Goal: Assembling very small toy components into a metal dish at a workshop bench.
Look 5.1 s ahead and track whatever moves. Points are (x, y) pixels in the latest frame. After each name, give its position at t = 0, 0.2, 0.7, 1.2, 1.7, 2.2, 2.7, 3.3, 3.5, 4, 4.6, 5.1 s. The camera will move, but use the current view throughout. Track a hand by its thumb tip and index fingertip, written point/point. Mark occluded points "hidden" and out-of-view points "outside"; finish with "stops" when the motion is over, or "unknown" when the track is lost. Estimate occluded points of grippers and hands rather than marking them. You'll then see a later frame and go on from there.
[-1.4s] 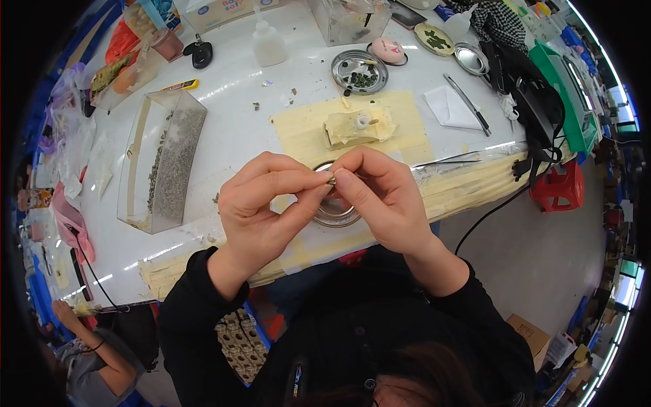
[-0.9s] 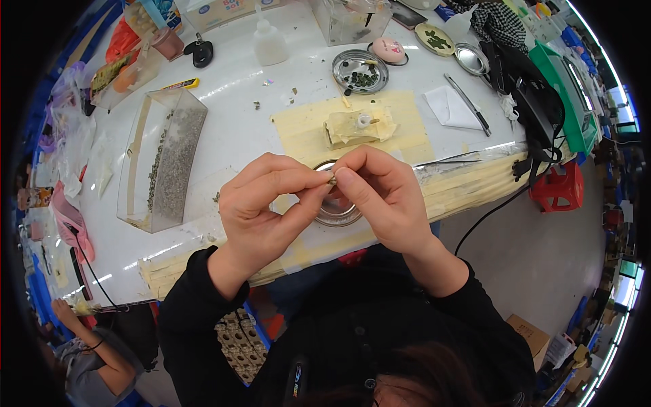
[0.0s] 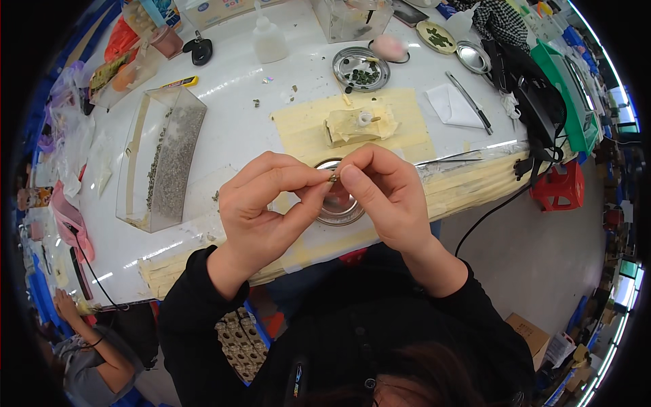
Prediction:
thin glue applicator stick: (374, 119) (374, 119) (374, 119) (374, 119) (374, 119) (374, 119) (374, 119) (374, 119) (374, 119) (371, 116) (360, 171) (358, 174)
right hand: (343, 175)/(337, 177) (342, 177)/(340, 175) (342, 175)/(339, 176) (340, 176)/(337, 178) (339, 178)/(336, 180) (339, 179)/(342, 174) (343, 180)/(340, 176) (338, 181)/(336, 179) (348, 168)/(348, 167) (376, 122)/(384, 115) (379, 164)/(372, 155) (374, 167)/(368, 159)

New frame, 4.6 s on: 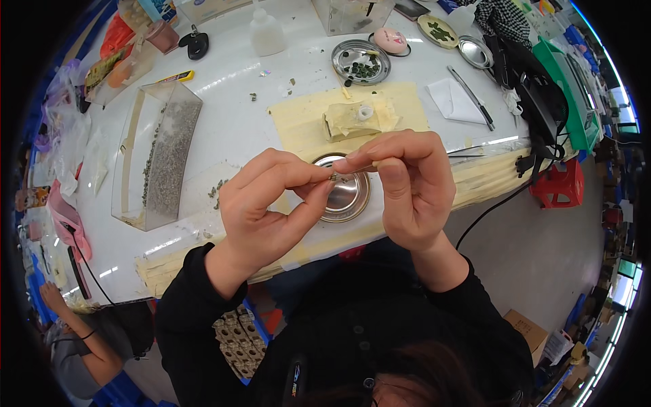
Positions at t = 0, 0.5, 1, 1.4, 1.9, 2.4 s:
thin glue applicator stick: (361, 167) (359, 170) (393, 139) (369, 108) (376, 108) (376, 108)
right hand: (380, 160)/(373, 150) (376, 163)/(369, 154) (408, 134)/(402, 126) (379, 108)/(386, 98) (336, 180)/(335, 175) (341, 179)/(341, 177)

